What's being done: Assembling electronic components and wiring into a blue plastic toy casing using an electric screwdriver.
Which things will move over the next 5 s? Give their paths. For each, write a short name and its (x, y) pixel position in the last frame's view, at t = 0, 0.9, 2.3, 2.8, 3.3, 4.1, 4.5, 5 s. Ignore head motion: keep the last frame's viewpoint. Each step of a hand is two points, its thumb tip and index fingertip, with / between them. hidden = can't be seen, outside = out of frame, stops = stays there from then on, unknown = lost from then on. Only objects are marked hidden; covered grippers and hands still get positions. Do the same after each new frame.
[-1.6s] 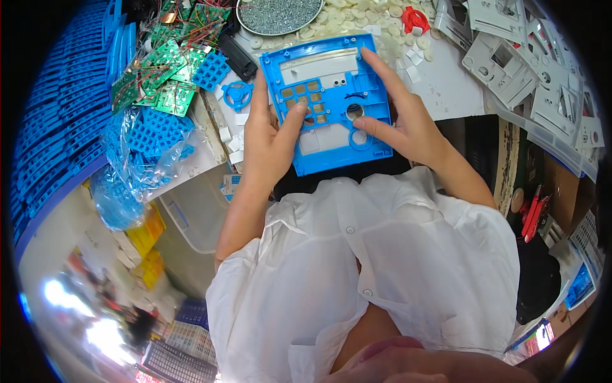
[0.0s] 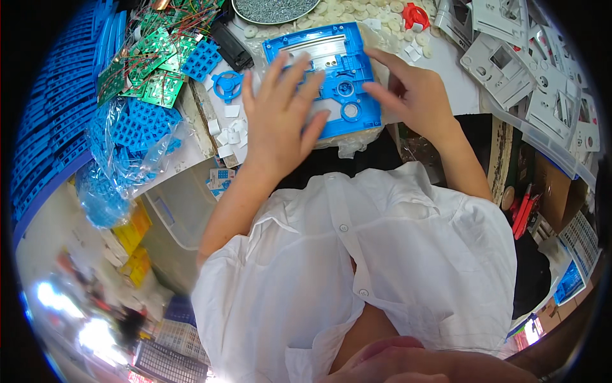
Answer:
blue plastic spoked ring: (228, 85) (228, 85) (228, 85) (228, 85) (228, 85) (228, 85) (242, 96) (238, 98)
left hand: (324, 115)/(322, 74) (298, 113)/(298, 84) (302, 91)/(303, 78) (323, 107)/(326, 95) (315, 107)/(323, 91) (230, 112)/(219, 99) (249, 107)/(233, 84) (201, 68)/(187, 55)
right hand: (369, 87)/(368, 51) (341, 108)/(325, 83) (406, 11)/(411, 11) (347, 85)/(353, 84) (352, 93)/(348, 86) (356, 90)/(356, 80) (369, 82)/(368, 69) (393, 64)/(394, 51)

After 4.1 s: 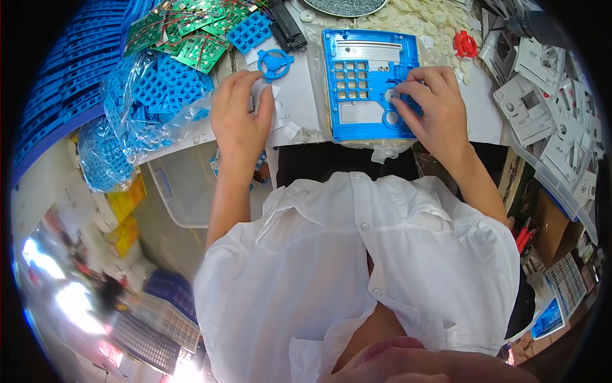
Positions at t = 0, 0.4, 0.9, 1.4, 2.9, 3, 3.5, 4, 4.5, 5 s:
blue keypad button grid: (250, 32) (250, 32) (252, 31) (368, 121) (345, 153) (370, 55) (352, 82) stops
blue plastic spoked ring: (274, 64) (287, 78) (283, 79) stops
left hand: (268, 92)/(260, 75) (288, 91)/(278, 64) (250, 39)/(240, 22) (360, 128)/(357, 101) (348, 149)/(325, 124) (313, 129)/(281, 84) (327, 116)/(334, 106) (322, 108)/(333, 99) (331, 112)/(342, 101) (332, 110)/(337, 89)
right hand: (400, 99)/(402, 90) (415, 95)/(418, 83) (442, 84)/(447, 73) (384, 125)/(377, 105) (351, 149)/(338, 115) (371, 77)/(356, 45) (354, 74)/(339, 57) (355, 79)/(338, 58) (368, 137)/(357, 90) (354, 144)/(345, 83)

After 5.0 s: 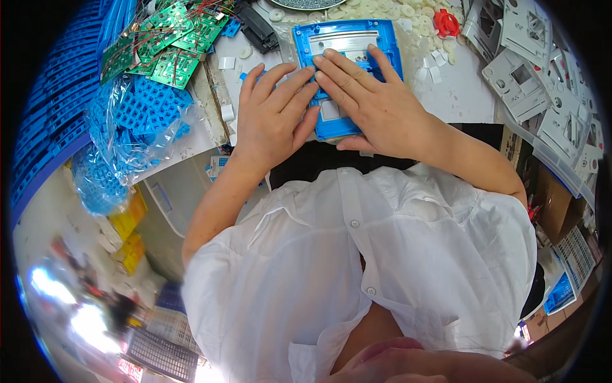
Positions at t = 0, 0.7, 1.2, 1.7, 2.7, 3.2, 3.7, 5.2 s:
brown and green circuit board with wires: hidden (119, 59) (113, 63) (75, 53) (297, 105) (263, 94) (248, 94) (345, 69)
left hand: (313, 108)/(315, 86) (307, 114)/(318, 95) (187, 70)/(162, 60) unknown
right hand: (341, 139)/(323, 78) (357, 147)/(343, 87) (368, 142)/(356, 99) (378, 136)/(368, 109) (331, 93)/(333, 77) (341, 78)/(321, 53) (318, 71)/(315, 90) (342, 59)/(329, 42)

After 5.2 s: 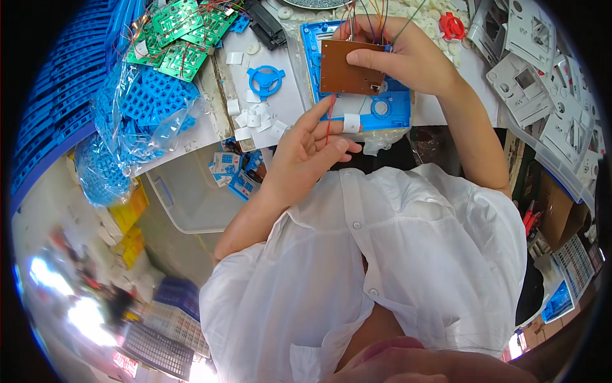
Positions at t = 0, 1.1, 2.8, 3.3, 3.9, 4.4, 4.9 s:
brown and green circuit board with wires: (352, 68) (343, 74) (340, 70) (345, 68) (343, 76) stops
left hand: (340, 141)/(330, 98) (338, 149)/(334, 106) (344, 123)/(349, 80) (369, 130)/(383, 90) (309, 101)/(304, 82) (315, 109)/(314, 96) (312, 104)/(313, 90)

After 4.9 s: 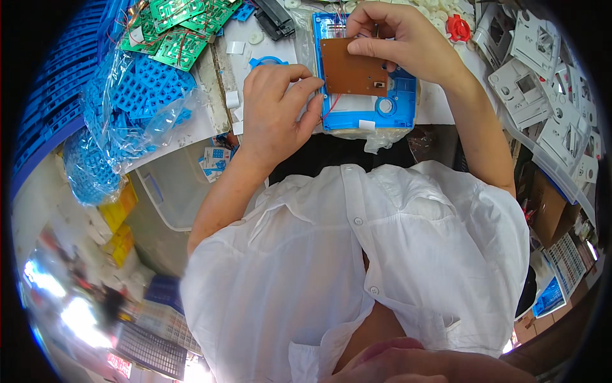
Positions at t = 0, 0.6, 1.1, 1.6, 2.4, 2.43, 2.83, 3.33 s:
left hand: (316, 97)/(319, 83) (323, 99)/(331, 80) (320, 103)/(338, 83) unknown
right hand: (352, 49)/(352, 41) (352, 53)/(353, 37) (414, 37)/(414, 23) (375, 66)/(355, 43) (387, 56)/(371, 48) (386, 55)/(372, 48) (404, 85)/(404, 76) (414, 129)/(411, 117)

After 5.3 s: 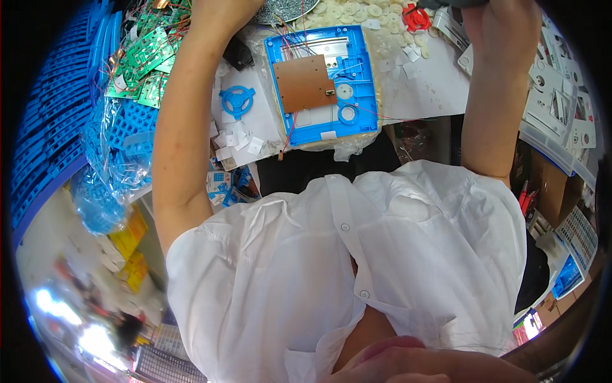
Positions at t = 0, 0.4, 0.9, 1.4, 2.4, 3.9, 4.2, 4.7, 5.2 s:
dark gray electric screwdriver: (473, 2) (492, 17) (499, 44) (506, 54) hidden (478, 9) hidden hidden hidden
left hand: outside outside (344, 118)/(340, 115) (341, 126)/(343, 119) (335, 125)/(337, 118) (297, 126)/(295, 123) (297, 127)/(296, 123) (317, 129)/(319, 123) (299, 124)/(298, 121)

